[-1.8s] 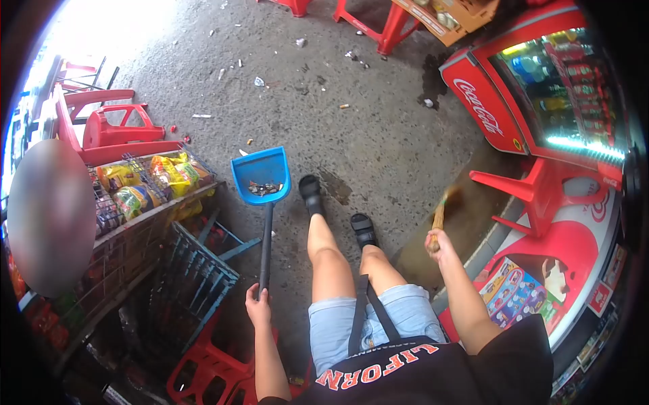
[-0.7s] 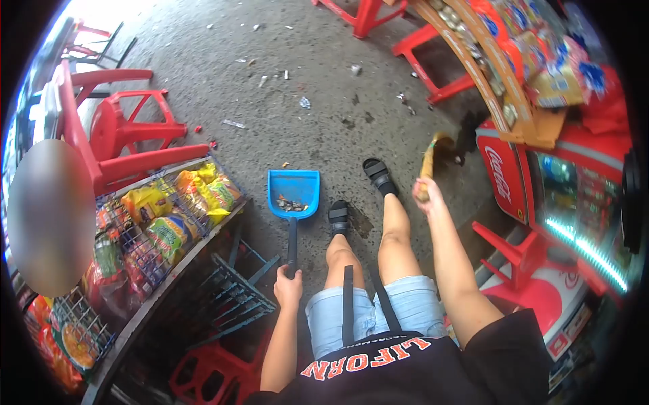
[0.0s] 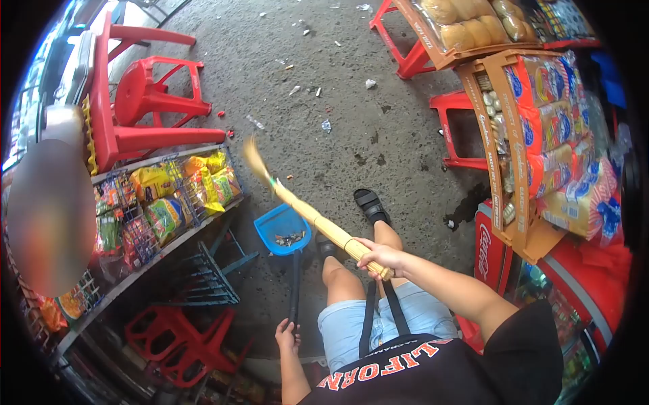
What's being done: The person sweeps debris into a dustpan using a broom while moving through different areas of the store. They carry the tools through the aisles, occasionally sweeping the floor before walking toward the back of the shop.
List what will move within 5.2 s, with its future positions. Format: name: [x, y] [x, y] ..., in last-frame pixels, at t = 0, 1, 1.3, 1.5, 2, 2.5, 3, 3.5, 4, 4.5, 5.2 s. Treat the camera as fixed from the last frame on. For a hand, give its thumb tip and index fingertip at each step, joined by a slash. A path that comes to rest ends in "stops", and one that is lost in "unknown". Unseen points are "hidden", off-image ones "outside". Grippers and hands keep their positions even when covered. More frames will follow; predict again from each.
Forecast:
blue long-handled dustpan: [286, 237] [293, 271] [284, 267] [271, 243] [240, 186] [235, 172] [232, 140] [246, 108] [252, 107] [242, 109] [236, 103]
straw broom with yellow handle: [299, 207] [268, 214] [304, 110] [271, 107] [219, 117] [200, 101] [271, 77] [425, 186] [281, 29] [371, 155] [271, 30]
left hand: [293, 323]/[287, 318] [319, 341]/[315, 339] [309, 340]/[308, 336] [296, 330]/[294, 326] [252, 287]/[251, 283] [232, 283]/[233, 278] [222, 251]/[222, 246] [216, 192]/[215, 190] [227, 164]/[222, 165] [233, 170]/[228, 172] [223, 182]/[222, 179]
right hand: [362, 266]/[353, 241] [318, 233]/[313, 217] [342, 133]/[340, 121] [325, 155]/[324, 130] [252, 109]/[252, 118] [232, 126]/[240, 120] [312, 119]/[318, 99] [433, 210]/[433, 215] [276, 65]/[283, 66] [381, 156]/[383, 161] [308, 79]/[317, 71]

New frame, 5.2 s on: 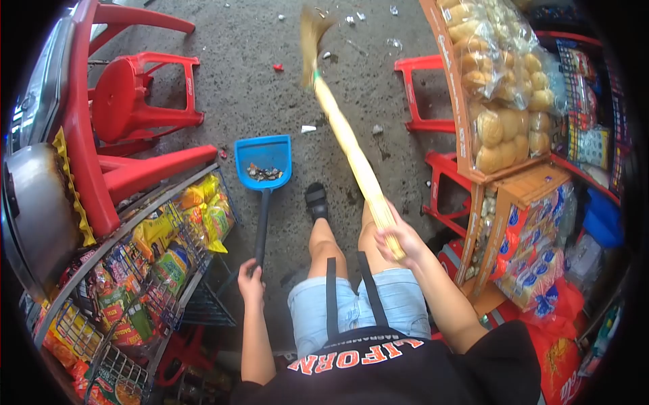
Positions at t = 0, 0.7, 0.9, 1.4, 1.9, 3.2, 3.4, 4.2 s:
blue long-handled dustpan: [265, 173] [232, 43] [212, 12] [186, 35] [176, 28] [203, 3] [219, 9] [235, 33]
straw broom with yellow handle: [338, 123] [352, 74] [304, 143] [357, 55] [268, 164] [296, 30] [315, 33] [330, 29]
left hand: [260, 269]/[256, 263] [308, 250]/[296, 248] [303, 252]/[291, 249] [293, 262]/[287, 264] [269, 260]/[262, 260] [156, 147]/[152, 150] [170, 123]/[167, 124] [182, 68]/[176, 77]
right hand: [382, 234]/[380, 202] [428, 152]/[419, 123] [396, 188]/[378, 168] [419, 115]/[412, 94] [306, 180]/[301, 179] [340, 69]/[341, 64] [381, 118]/[381, 98] [310, 46]/[322, 50]

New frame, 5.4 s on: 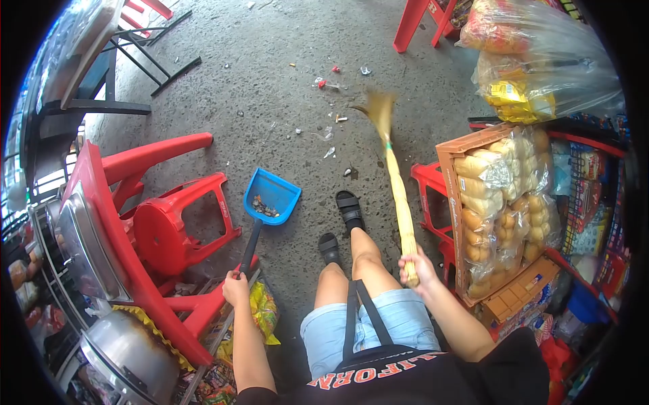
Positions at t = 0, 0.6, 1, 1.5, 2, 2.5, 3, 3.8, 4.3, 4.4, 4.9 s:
blue long-handled dustpan: [269, 205] [267, 205] [270, 223] [273, 222] [222, 153] [205, 94] [211, 78] [239, 50] [244, 42] [244, 44] [239, 38]
straw broom with yellow handle: [393, 172] [326, 135] [226, 192] [299, 132] [397, 236] [278, 114] [372, 115] outside outside outside outside
left hand: [242, 275]/[238, 276] [250, 284]/[242, 280] [275, 313]/[270, 309] [278, 312]/[271, 307] [229, 262]/[223, 257] [171, 196]/[170, 195] [170, 175]/[169, 174] [191, 112]/[190, 111] [214, 80]/[208, 86] [212, 83]/[206, 89] [197, 73]/[194, 76]
right hand: [404, 259]/[407, 243] [344, 209]/[342, 197] [266, 221]/[267, 207] [349, 171]/[351, 156] [429, 291]/[429, 290] [277, 138]/[277, 143] [351, 199]/[373, 182] [335, 24]/[347, 17] outside outside outside

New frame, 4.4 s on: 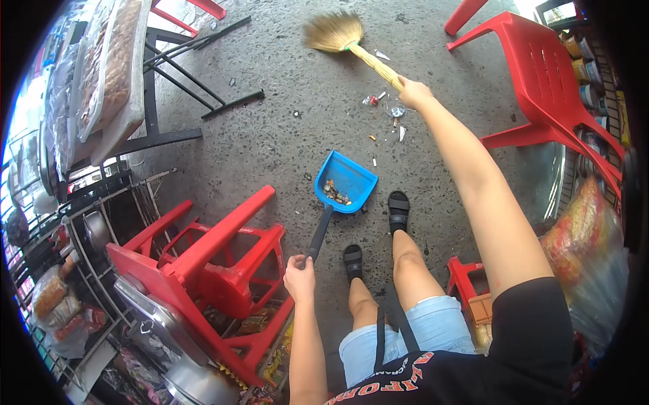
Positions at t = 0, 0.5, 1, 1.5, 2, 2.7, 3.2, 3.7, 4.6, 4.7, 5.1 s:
blue long-handled dustpan: [342, 190] [341, 198] [345, 202] [340, 208] [317, 232] [298, 244] [273, 267] [178, 248] [366, 336] [378, 353] [378, 382]
straw broom with yellow handle: [363, 55] [468, 122] [406, 174] [443, 206] [356, 247] [427, 213] [368, 215] [319, 95] [320, 283] [336, 309] [405, 318]
left hand: [310, 259]/[302, 259] [294, 253]/[289, 247] [295, 244]/[288, 238] [284, 257]/[279, 251] [275, 267]/[270, 260] [273, 306]/[268, 299] [305, 305]/[305, 309] [316, 337]/[317, 318] [468, 328]/[467, 320] [472, 339]/[473, 332] [466, 367]/[465, 361]
right hand: [404, 93]/[400, 79] [527, 217]/[532, 187] [427, 253]/[434, 230] [468, 305]/[478, 278] [389, 309]/[391, 293] [444, 292]/[451, 277] [436, 301]/[442, 281] [378, 78]/[379, 79] [364, 261]/[368, 250] [374, 288]/[378, 278] [419, 301]/[422, 297]

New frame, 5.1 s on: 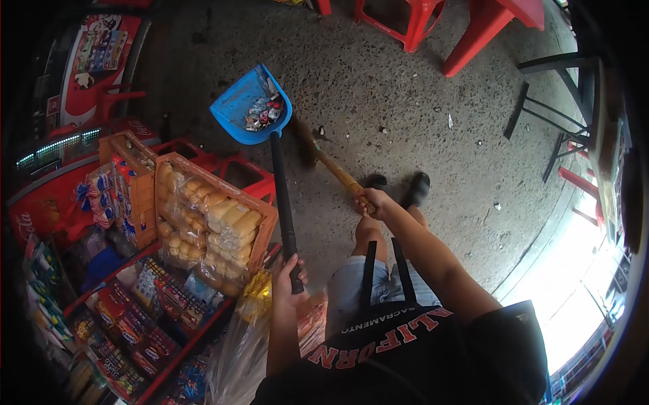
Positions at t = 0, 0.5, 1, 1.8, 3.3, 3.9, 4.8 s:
blue long-handled dustpan: [258, 112] [311, 103] [366, 108] [442, 155] [439, 155] [467, 171] [470, 171]
straw broom with yellow handle: [330, 165] [382, 172] [442, 154] [531, 191] [460, 204] [514, 248] [496, 221]
left hand: [295, 257]/[293, 250] [311, 248]/[309, 239] [341, 244]/[337, 237] [394, 165]/[392, 158] [395, 150]/[387, 138] [431, 162]/[427, 154] [442, 158]/[438, 150]
right hand: [356, 193]/[356, 196] [417, 257]/[413, 243] [455, 203]/[453, 197] [517, 232]/[525, 222] [461, 270]/[464, 253] [495, 265]/[497, 262] [473, 256]/[479, 248]

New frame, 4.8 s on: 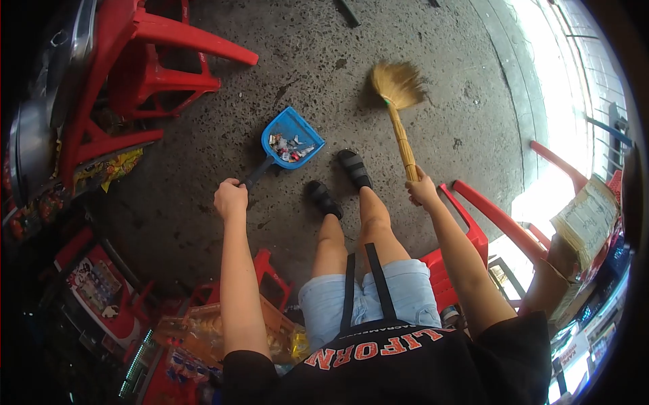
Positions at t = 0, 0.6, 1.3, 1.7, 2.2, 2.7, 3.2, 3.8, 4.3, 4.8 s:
blue long-handled dustpan: [289, 145] [256, 165] [238, 228] [235, 238] [215, 273] [122, 317] [95, 296] [85, 273] [80, 261] [70, 244]
straw broom with yellow handle: [398, 124] [313, 123] [275, 217] [273, 180] [292, 194] [162, 217] [108, 230] [88, 250] [70, 234] [53, 221]
left hand: [242, 186]/[235, 183] [228, 233]/[222, 228] [234, 280]/[234, 280] [241, 276]/[241, 275] [255, 301]/[257, 305] [175, 340]/[175, 337] [127, 311]/[129, 310] unknown
right hand: [409, 186]/[414, 166] [405, 196]/[395, 157] [333, 233]/[321, 211] [357, 241]/[347, 206] [344, 226]/[352, 191] [190, 226]/[187, 214] [113, 225]/[113, 222] [88, 252]/[90, 247] [71, 235]/[73, 234] [54, 221]/[54, 222]

